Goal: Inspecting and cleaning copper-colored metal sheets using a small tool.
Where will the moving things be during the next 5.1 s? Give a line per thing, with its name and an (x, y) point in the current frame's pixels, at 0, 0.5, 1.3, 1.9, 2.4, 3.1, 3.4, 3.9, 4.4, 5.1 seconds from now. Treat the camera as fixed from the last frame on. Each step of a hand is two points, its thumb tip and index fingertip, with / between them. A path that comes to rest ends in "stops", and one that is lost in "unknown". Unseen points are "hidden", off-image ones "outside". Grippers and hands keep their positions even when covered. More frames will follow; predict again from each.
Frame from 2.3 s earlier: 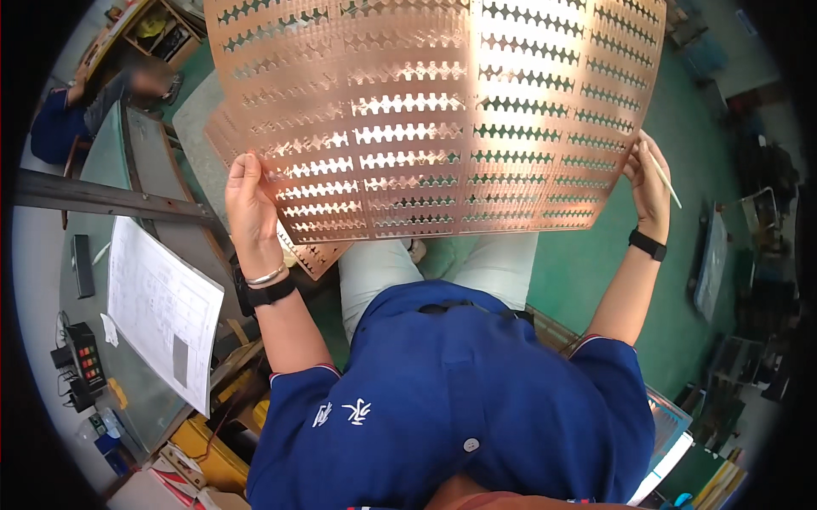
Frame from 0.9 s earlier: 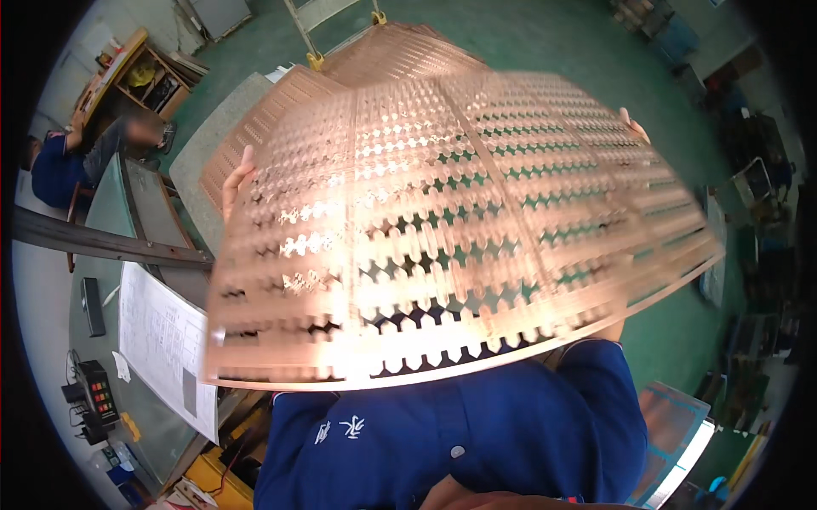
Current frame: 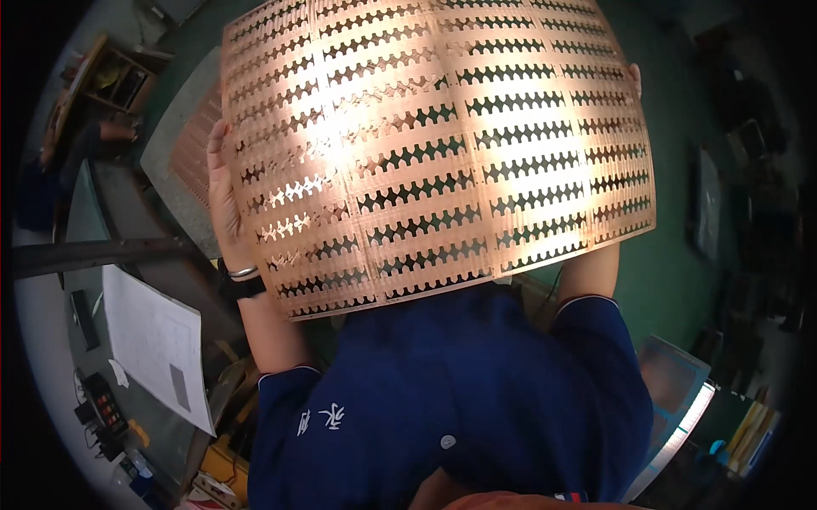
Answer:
perforated copper sheet: (453, 127) (441, 124) (397, 78) (322, 59) (339, 38) (446, 90) (480, 18) (380, 0) (340, 12) (340, 12)
thin white pen-like tool: hidden hidden (655, 163) (509, 191) (618, 120) (610, 214) (584, 174) (460, 56) (449, 85) (430, 141)
left hand: (237, 149)/(232, 122) (234, 154)/(254, 121) (187, 168)/(184, 132) (181, 165)/(170, 137) (191, 180)/(176, 150) (306, 115)/(301, 99) (297, 152)/(296, 139) (291, 259)/(283, 246) (287, 278)/(271, 270) (269, 266)/(268, 259)
right hand: (612, 95)/(599, 76) (609, 92)/(596, 73) (660, 151)/(646, 125) (464, 172)/(462, 158) (619, 84)/(624, 66) (598, 186)/(590, 171) (573, 143)/(567, 132) (447, 40)/(452, 45) (441, 106)/(442, 98) (419, 133)/(419, 109)

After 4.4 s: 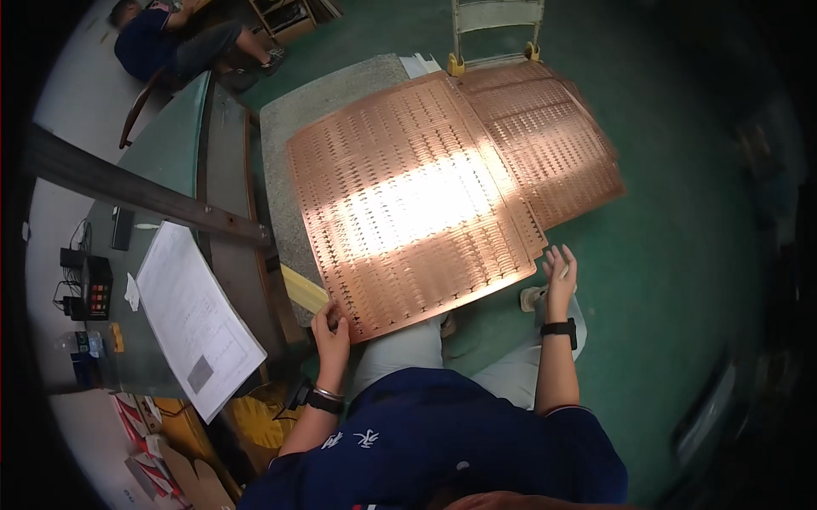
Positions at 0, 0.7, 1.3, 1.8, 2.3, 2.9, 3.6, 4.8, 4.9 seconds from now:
perforated copper sheet: (408, 204) (401, 226) (453, 244) (586, 297) (606, 353) (596, 340) (615, 299) (568, 373) (580, 365)
thin white pen-like tool: (575, 241) (532, 290) (555, 300) (674, 368) (684, 412) (687, 402) (682, 392) hidden hidden
left hand: (343, 320)/(332, 303) (337, 306)/(337, 295) (439, 339)/(447, 326) (348, 250)/(354, 234) (429, 231)/(436, 228) (390, 211)/(395, 206) (353, 210)/(356, 208) (396, 228)/(403, 198) (400, 231)/(413, 198)
right hand: (557, 257)/(562, 247) (529, 278)/(542, 258) (554, 284)/(551, 268) (681, 338)/(685, 316) (696, 382)/(702, 364) (698, 368)/(705, 351) (695, 357)/(703, 335) (698, 364)/(711, 347) (702, 353)/(715, 333)

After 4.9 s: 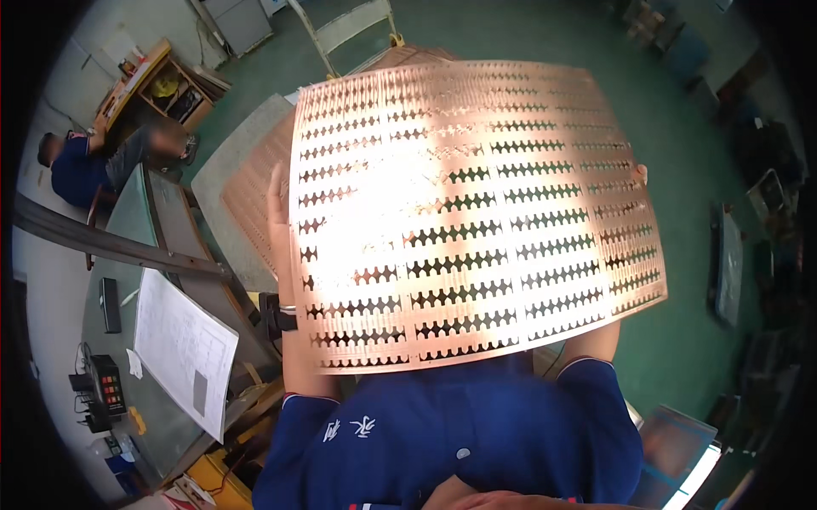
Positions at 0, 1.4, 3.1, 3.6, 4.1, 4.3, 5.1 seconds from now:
perforated copper sheet: (472, 204) (434, 182) (408, 106) (447, 142) (455, 112) (445, 59) (420, 87)
thin white pen-like tool: hidden (642, 238) (623, 234) (628, 253) (599, 213) (534, 137) hidden
left hand: (296, 190)/(299, 167) (258, 218)/(251, 190) (252, 237)/(240, 205) (292, 191)/(296, 168) (305, 250)/(305, 238) (310, 296)/(307, 285) (309, 320)/(310, 318)
right hand: (632, 161)/(629, 137) (630, 208)/(635, 189) (611, 211)/(613, 194) (612, 223)/(600, 210) (584, 186)/(576, 176) (516, 118)/(509, 106) (486, 194)/(482, 188)

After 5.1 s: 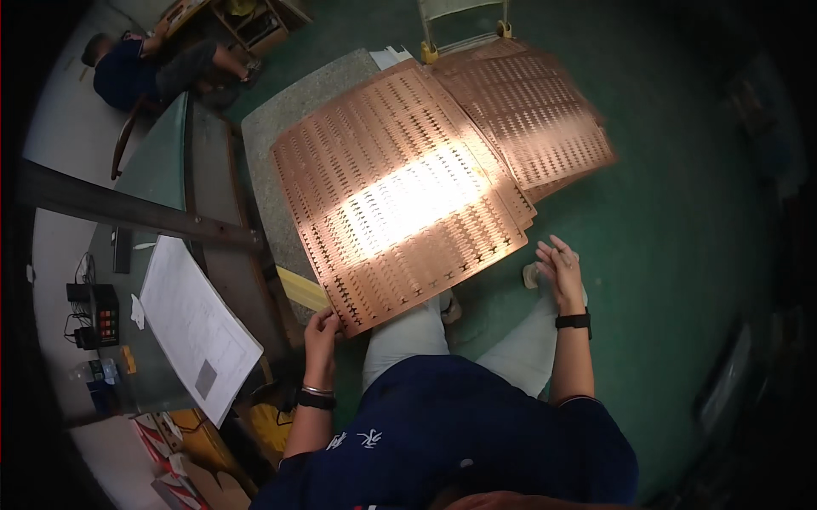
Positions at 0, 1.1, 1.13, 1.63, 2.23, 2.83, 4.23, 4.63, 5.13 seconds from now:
perforated copper sheet: (396, 198) (401, 204) (403, 205) (450, 204) (549, 206) (543, 234) (554, 284) (573, 288) (560, 238)
thin white pen-like tool: hidden (522, 261) (525, 262) (557, 278) (664, 335) (681, 350) hidden hidden (668, 375)
left hand: (334, 314)/(334, 309) (338, 313)/(344, 312) (336, 313)/(342, 312) (463, 324)/(474, 322) (320, 210)/(336, 197) (356, 175)/(360, 170) (389, 215)/(394, 186) (394, 241)/(424, 218) (347, 233)/(358, 199)
right hand: (555, 247)/(551, 237) (525, 254)/(529, 230) (527, 253)/(533, 229) (548, 258)/(538, 245) (666, 300)/(663, 281) (683, 317)/(680, 297) (700, 318)/(706, 294) (695, 324)/(700, 297) (689, 339)/(697, 316)

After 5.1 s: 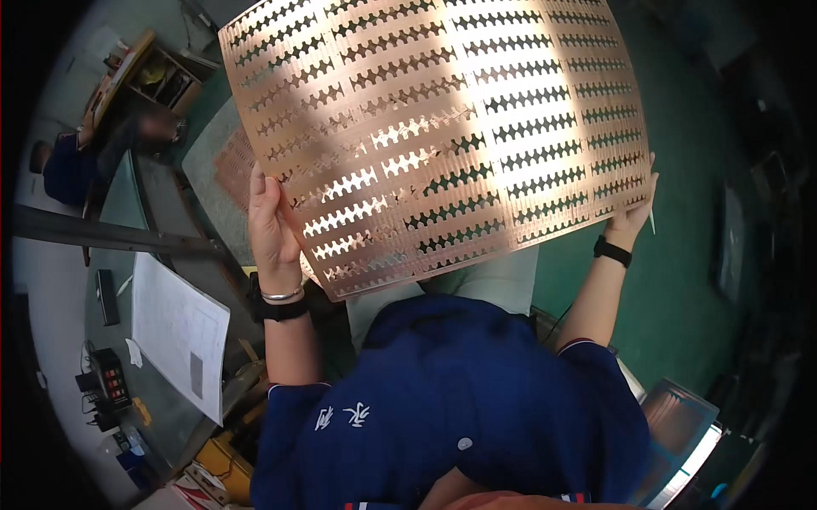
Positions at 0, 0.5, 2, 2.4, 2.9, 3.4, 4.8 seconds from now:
perforated copper sheet: (460, 121) (445, 124) (430, 85) (442, 115) (455, 140) (458, 213) (471, 147)
thin white pen-like tool: (652, 219) (650, 215) (633, 203) (666, 192) (682, 179) hidden (653, 187)
left hand: (270, 179)/(272, 151) (248, 184)/(247, 159) (269, 187)/(267, 157) (269, 183)/(269, 159) (260, 171)/(261, 148) (273, 158)/(273, 147) (289, 184)/(265, 151)
right hand: (653, 174)/(648, 150) (643, 170)/(642, 148) (619, 176)/(621, 160) (642, 152)/(627, 138) (661, 134)/(652, 119) (656, 141)/(646, 127) (648, 131)/(616, 103)

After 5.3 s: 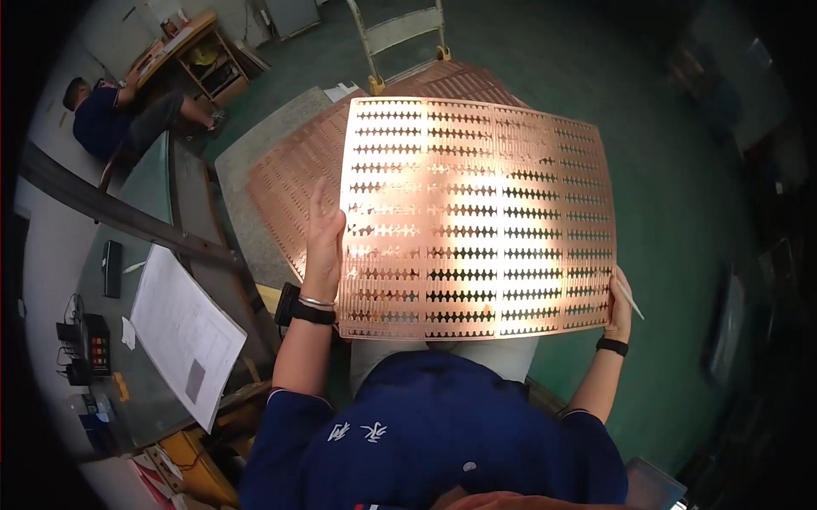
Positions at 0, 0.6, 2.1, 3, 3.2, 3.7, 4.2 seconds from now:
perforated copper sheet: (485, 219) (504, 116) (457, 72) hidden hidden hidden hidden
perforated copper sheet: (294, 185) (294, 185) (397, 181) (489, 221) (485, 228) (484, 202) (483, 189)
thin white pen-like tool: (629, 298) (569, 203) (549, 252) (632, 269) stops
left hand: (341, 209)/(324, 181) (328, 274)/(324, 259) (385, 307)/(394, 300) (330, 195)/(336, 191) (317, 201)/(323, 193) (300, 207)/(304, 202) (279, 208)/(282, 199)
right hand: (615, 277)/(606, 260) (558, 177)/(555, 169) (533, 228)/(526, 213) (621, 241)/(615, 229) (616, 237)/(611, 225) (614, 237)/(606, 224) (619, 236)/(616, 221)

